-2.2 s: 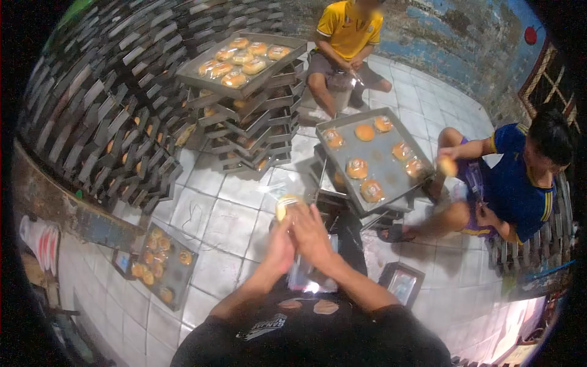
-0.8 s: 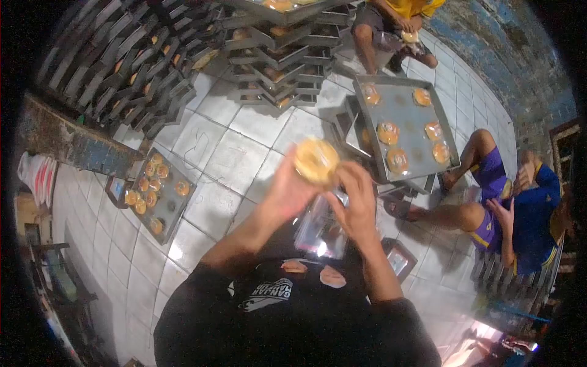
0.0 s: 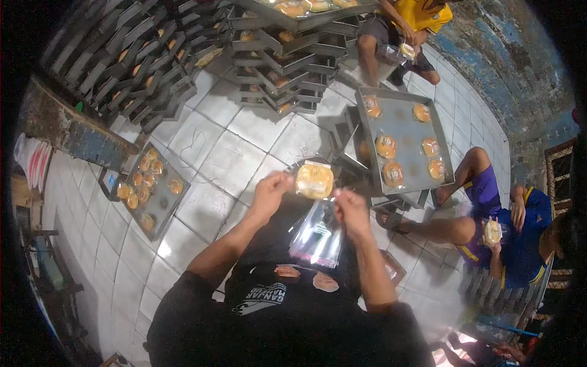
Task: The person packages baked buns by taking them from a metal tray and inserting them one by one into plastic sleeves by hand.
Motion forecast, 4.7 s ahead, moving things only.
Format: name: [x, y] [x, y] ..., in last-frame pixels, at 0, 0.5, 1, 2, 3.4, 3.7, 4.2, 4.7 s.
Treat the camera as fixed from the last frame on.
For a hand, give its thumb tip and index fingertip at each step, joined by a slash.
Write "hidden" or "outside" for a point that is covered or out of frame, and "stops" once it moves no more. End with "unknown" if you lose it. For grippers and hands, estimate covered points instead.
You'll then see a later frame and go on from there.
golden bun: [315, 181] [398, 173] [398, 173] [398, 173] hidden hidden hidden hidden
golden bun: hidden hidden hidden [416, 188] [358, 210] [335, 191] [309, 172] [315, 158]
clear plastic sleeve: [314, 181] [398, 173] [398, 173] [398, 173] hidden hidden hidden hidden
clear plastic sleeve: hidden hidden [355, 222] [336, 167] [325, 160] [318, 160] stops
left hand: [289, 176]/[289, 184] [326, 217]/[335, 199] [324, 223]/[327, 224] [324, 184]/[325, 188] [322, 158]/[323, 160] [327, 167]/[341, 174] [311, 174]/[320, 167] [300, 147]/[317, 142]
right hand: [336, 193]/[333, 202] [410, 199]/[422, 193] [381, 234]/[380, 225] [403, 188]/[402, 184] [356, 222]/[367, 204] [344, 210]/[345, 197] [316, 199]/[310, 172] [322, 190]/[321, 178]

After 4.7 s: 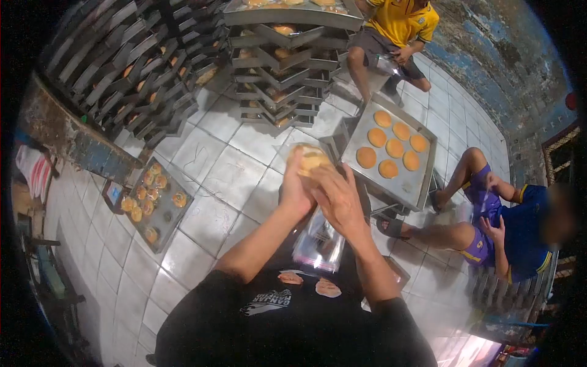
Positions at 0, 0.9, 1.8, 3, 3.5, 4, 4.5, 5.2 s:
golden bun: [311, 161] [317, 193] [404, 175] [409, 186] stops
golden bun: [388, 169] [388, 169] [388, 169] [384, 162] [376, 168] [327, 184] [320, 160] [311, 186]
clear plastic sleeve: [311, 161] [317, 190] [404, 175] [409, 186] stops
clear plastic sleeve: hidden hidden hidden [327, 165] [316, 146] [321, 161] [322, 161] [312, 186]
left hand: [297, 152]/[313, 148] [308, 168]/[316, 174] [329, 205]/[334, 186] [316, 181]/[321, 188] [307, 158]/[311, 162] [317, 166]/[328, 170] [311, 159]/[324, 156] [293, 165]/[311, 171]
right hand: [318, 190]/[317, 177] [338, 175]/[340, 178] [400, 199]/[407, 195] [386, 159]/[399, 164] [369, 180]/[382, 166] [330, 203]/[335, 184] [323, 185]/[322, 167] [326, 201]/[331, 188]

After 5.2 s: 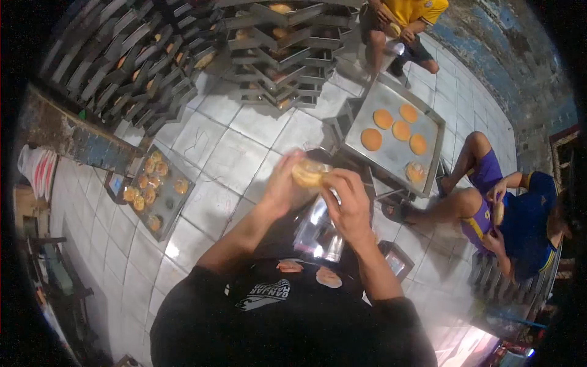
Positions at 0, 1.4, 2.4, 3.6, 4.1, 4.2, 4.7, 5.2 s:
golden bun: [310, 173] [394, 155] stops
golden bun: [371, 139] [371, 139] [371, 139] [325, 185] [302, 168] [314, 156] [314, 143] [305, 179]
clear plastic sleeve: [311, 172] [394, 155] stops
clear plastic sleeve: hidden hidden [340, 213] [305, 138] [297, 139] [312, 146] [314, 143] [308, 177]
left hand: [291, 150]/[311, 155] [327, 207]/[317, 203] [324, 219]/[327, 223] [301, 137]/[305, 140] [300, 153]/[313, 151] [307, 165]/[316, 156] [286, 133]/[317, 131] [286, 150]/[299, 147]
right hand: [325, 189]/[331, 175] [392, 182]/[408, 170] [393, 204]/[389, 198] [332, 199]/[339, 179] [307, 197]/[306, 175] [318, 190]/[316, 166] [311, 191]/[312, 183] [319, 194]/[324, 181]

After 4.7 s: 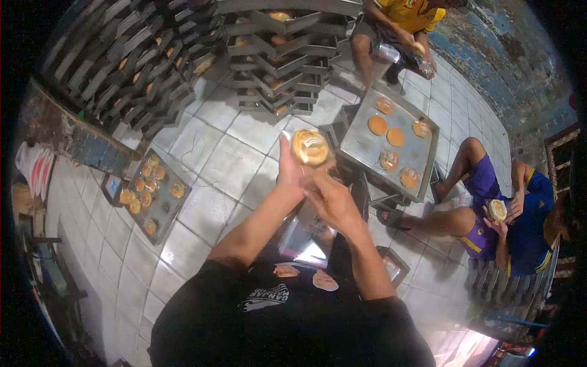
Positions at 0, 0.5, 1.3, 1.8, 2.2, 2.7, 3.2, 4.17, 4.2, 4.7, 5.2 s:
golden bun: [310, 148] [301, 183] [312, 183] [360, 147] stops
golden bun: [377, 125] [377, 125] [377, 125] [377, 125] [377, 125] [377, 125] [369, 128] [302, 171] [303, 171] [307, 147] [309, 176]
clear plastic sleeve: [310, 149] [303, 181] [312, 184] [360, 147] stops
clear plastic sleeve: hidden hidden hidden hidden [336, 219] [321, 145] [317, 137] [300, 142] [299, 143] [308, 147] [310, 175]
left hand: [284, 137]/[313, 135] [284, 153]/[295, 151] [288, 175]/[294, 180] [323, 202]/[324, 179] [322, 216]/[325, 209] [312, 162]/[316, 168] [307, 155]/[315, 158] [298, 156]/[313, 155] [296, 158]/[310, 156] [297, 140]/[311, 137] [292, 158]/[315, 163]
right hand: [307, 192]/[308, 184] [315, 195]/[320, 182] [327, 195]/[325, 204] [362, 196]/[372, 184] [358, 229]/[359, 219] [384, 127]/[384, 129] [367, 128]/[376, 123] [309, 197]/[307, 176] [305, 198]/[302, 177] [315, 184]/[314, 171] [318, 189]/[326, 175]

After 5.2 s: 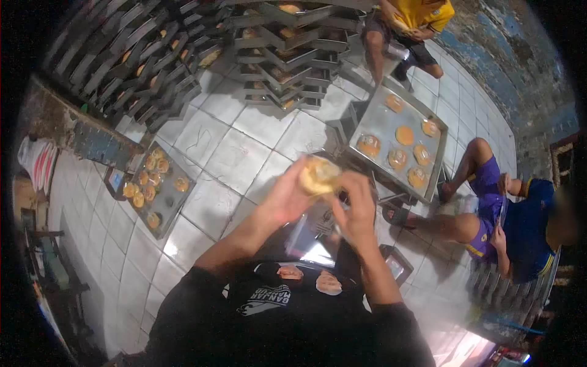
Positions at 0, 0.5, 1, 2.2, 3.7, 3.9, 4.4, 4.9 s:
golden bun: [319, 175] [324, 180] [323, 177] [386, 125] [386, 125] [386, 125] [386, 125] hidden
clear plastic sleeve: [320, 174] [325, 176] [322, 178] [386, 125] [386, 125] [386, 125] [386, 125] hidden
clear plastic sleeve: hidden hidden hidden [330, 154] [328, 158] [319, 161] [326, 156] [324, 155]
left hand: [302, 156]/[325, 161] [311, 148]/[320, 154] [303, 173]/[308, 174] [323, 181]/[325, 189] [313, 171]/[311, 183] [310, 175]/[307, 183] [317, 171]/[318, 176] [320, 168]/[319, 175]
right hand: [329, 190]/[338, 176] [347, 164]/[349, 167] [341, 194]/[342, 188] [385, 231]/[389, 225] [376, 215]/[388, 207] [378, 213]/[386, 208] [393, 175]/[392, 176] [393, 174]/[393, 175]

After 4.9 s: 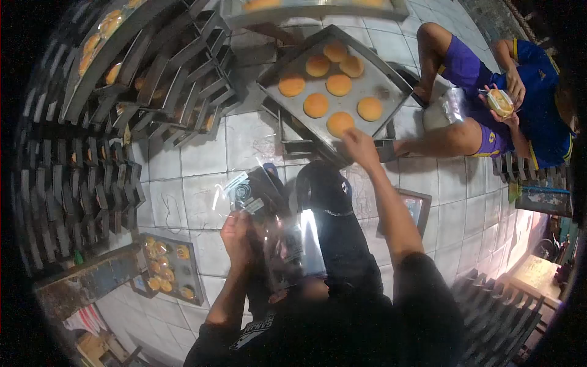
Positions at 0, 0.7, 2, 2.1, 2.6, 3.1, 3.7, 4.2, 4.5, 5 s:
golden bun: [340, 124] [338, 127] [224, 190] [225, 186] [249, 224] [273, 211] [300, 162] [336, 139] stops
clear plastic sleeve: [240, 194] [232, 178] [238, 169] [240, 168] [258, 209] [272, 193] [302, 161] [336, 139] stops
clear plastic sleeve: hidden hidden hidden hidden hidden hidden hidden [291, 254] [271, 218] [241, 186]
left hand: [245, 212]/[249, 217] [233, 210]/[245, 212] [194, 218]/[215, 190] [188, 212]/[213, 185] [204, 231]/[226, 217] [207, 217]/[218, 216] [242, 226]/[246, 213] [283, 270]/[283, 257] [253, 243]/[262, 244] [234, 204]/[246, 206]
right hand: [343, 135]/[346, 134] [340, 135]/[341, 120] [242, 259]/[222, 251] [243, 266]/[234, 261] [246, 269]/[238, 258] [243, 216]/[257, 216] [315, 206]/[311, 201] [327, 257]/[327, 236] [319, 154]/[318, 152] [301, 106]/[314, 101]

